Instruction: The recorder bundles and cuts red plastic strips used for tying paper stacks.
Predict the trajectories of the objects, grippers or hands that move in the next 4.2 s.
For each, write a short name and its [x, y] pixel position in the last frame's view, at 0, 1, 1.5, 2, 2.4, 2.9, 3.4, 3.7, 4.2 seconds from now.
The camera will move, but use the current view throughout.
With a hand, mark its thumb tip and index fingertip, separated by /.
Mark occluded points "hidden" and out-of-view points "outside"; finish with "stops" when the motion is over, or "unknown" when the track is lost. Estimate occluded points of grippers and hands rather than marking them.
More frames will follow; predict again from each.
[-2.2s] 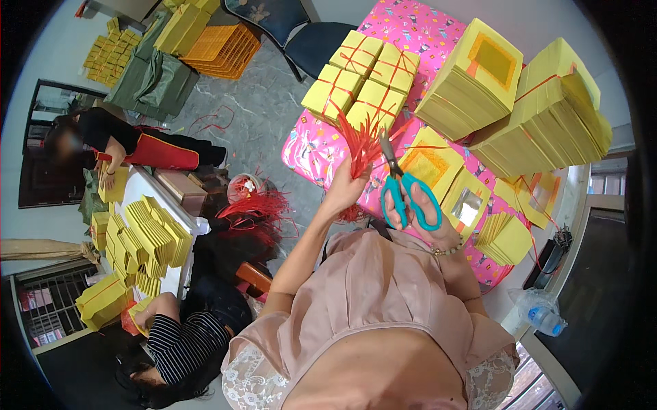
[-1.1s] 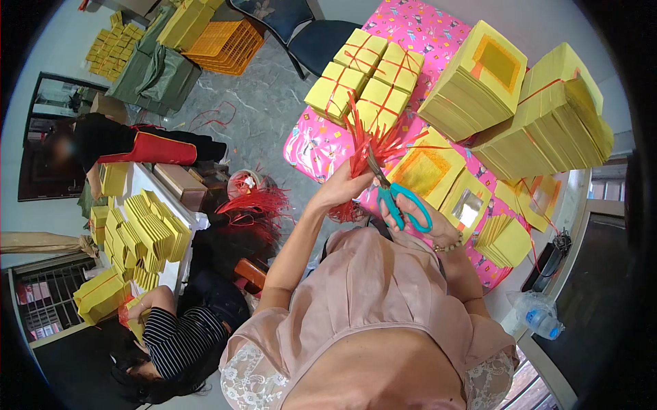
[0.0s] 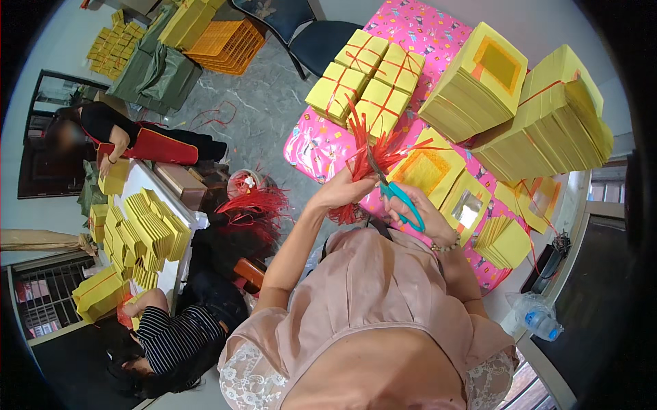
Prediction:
teal-handled scissors: [386, 186] [389, 200] [390, 191] stops
left hand: [377, 181]/[382, 174] [378, 175]/[365, 185] [364, 174]/[371, 180] [363, 174]/[355, 184] [369, 174]/[356, 184] [368, 175]/[355, 184] [376, 172]/[366, 182] [374, 177]/[362, 182] [371, 183]/[361, 185]
right hand: [389, 200]/[383, 206] [400, 210]/[393, 224] [402, 201]/[393, 217] [401, 205]/[392, 220] [397, 201]/[390, 218] [396, 200]/[390, 214] [400, 205]/[390, 222] [400, 203]/[390, 222] [394, 202]/[391, 219]

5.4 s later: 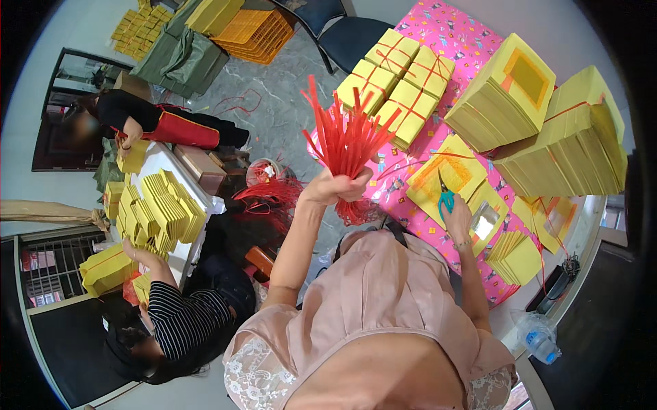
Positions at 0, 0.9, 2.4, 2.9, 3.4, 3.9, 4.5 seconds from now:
bundle of red plastic strips: [345, 162] [324, 148] [411, 150] [284, 244] [299, 168] [349, 169] [279, 148]
left hand: [344, 171]/[378, 164] [335, 115]/[342, 114] [274, 235]/[273, 240] [229, 185]/[234, 182] [312, 185]/[316, 186] [359, 190]/[358, 201] [318, 196]/[323, 177]
right hand: [442, 203]/[453, 199] [314, 190]/[322, 191] unknown

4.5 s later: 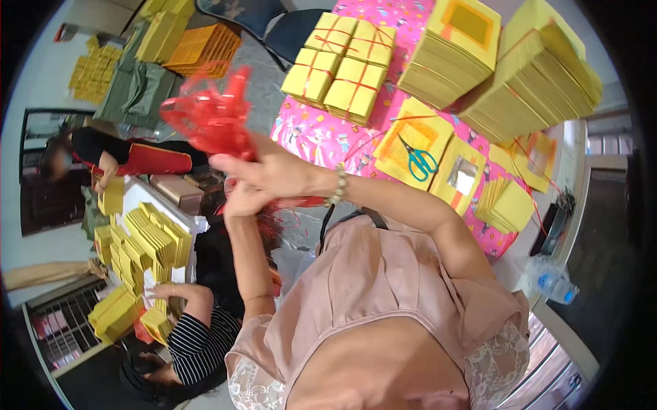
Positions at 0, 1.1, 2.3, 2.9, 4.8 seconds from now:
bundle of red plastic strips: [228, 149] [276, 149] [291, 152] [295, 176] [313, 226]
teal-handled scissors: [413, 154] [412, 155] [326, 167] [344, 190] [358, 229]
left hand: [280, 187]/[281, 168] [287, 155]/[288, 161] [293, 155]/[298, 177] [296, 183]/[312, 188] [314, 242]/[322, 235]
right hand: [216, 159]/[207, 134] [420, 171]/[427, 160] [333, 189]/[330, 174] [353, 203]/[340, 193] [378, 233]/[357, 235]

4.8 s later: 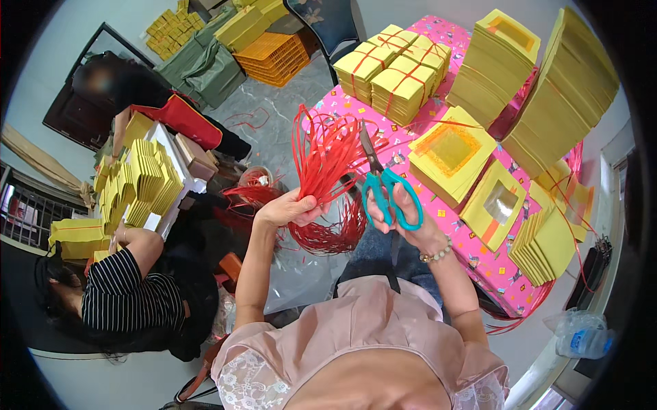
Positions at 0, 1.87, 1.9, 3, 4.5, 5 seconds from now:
teal-handled scissors: [378, 174] [391, 168] [391, 168] [414, 190] [383, 194] [383, 189]
right hand: [406, 184]/[373, 201] [412, 174]/[388, 190] [412, 174]/[388, 190] [449, 202]/[401, 211] [413, 201]/[372, 217] [405, 193]/[376, 214]

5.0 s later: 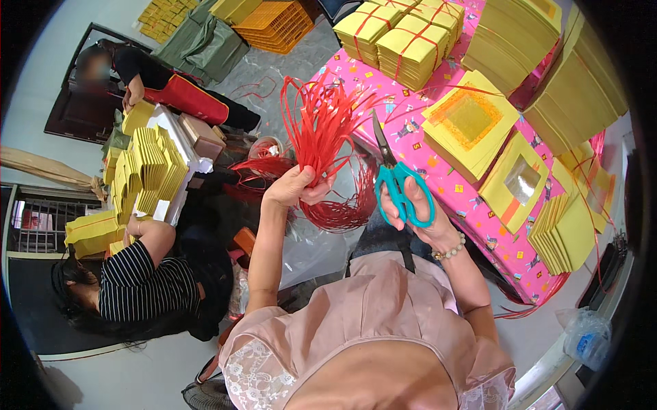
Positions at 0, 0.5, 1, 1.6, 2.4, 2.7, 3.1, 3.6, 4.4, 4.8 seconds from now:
bundle of red plastic strips: [316, 161] [319, 159] [316, 158] [314, 165] [319, 165] [320, 164] [324, 166] [324, 166] [333, 166] [346, 153]
teal-handled scissors: [391, 168] [377, 185] [383, 178] [371, 166] [369, 158] [369, 159] [368, 156] [371, 158] [394, 151] [429, 167]
left hand: [304, 168]/[331, 183] [311, 165]/[335, 180] [295, 161]/[329, 186] [292, 163]/[326, 190] [301, 165]/[329, 193] [304, 162]/[328, 192] [303, 165]/[334, 194] [301, 164]/[333, 193] [310, 164]/[340, 195] [345, 157]/[356, 178]
right hand: [416, 175]/[384, 195] [403, 194]/[371, 213] [410, 187]/[381, 209] [397, 169]/[369, 196] [391, 166]/[365, 189] [387, 168]/[365, 186] [383, 167]/[367, 182] [394, 169]/[366, 183] [419, 158]/[381, 177] [460, 185]/[412, 191]

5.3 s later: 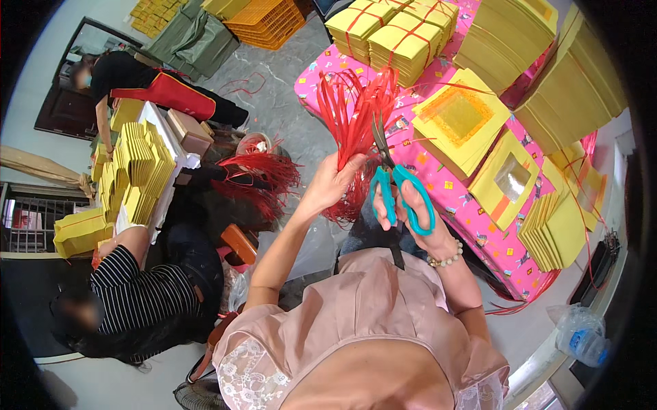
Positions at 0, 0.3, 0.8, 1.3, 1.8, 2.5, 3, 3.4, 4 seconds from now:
bundle of red plastic strips: [350, 149] [358, 150] [353, 154] [351, 156] [350, 159] [353, 164] [360, 165] [367, 169] [375, 173]
teal-handled scissors: [388, 167] [394, 156] [400, 157] [392, 154] [392, 155] [406, 142] [425, 161] [399, 180] [403, 170]
left hand: [360, 155]/[362, 162] [366, 161]/[367, 159] [361, 164]/[359, 171] [361, 166]/[360, 165] [360, 170]/[358, 164] [359, 175]/[358, 180] [367, 177]/[368, 179] [372, 184]/[371, 179] [377, 192]/[377, 181]
right hand: [409, 180]/[378, 189] [410, 166]/[384, 180] [419, 168]/[388, 181] [405, 163]/[381, 181] [402, 164]/[385, 178] [425, 150]/[395, 168] [452, 178]/[407, 186] [421, 194]/[389, 205] [412, 186]/[399, 194]

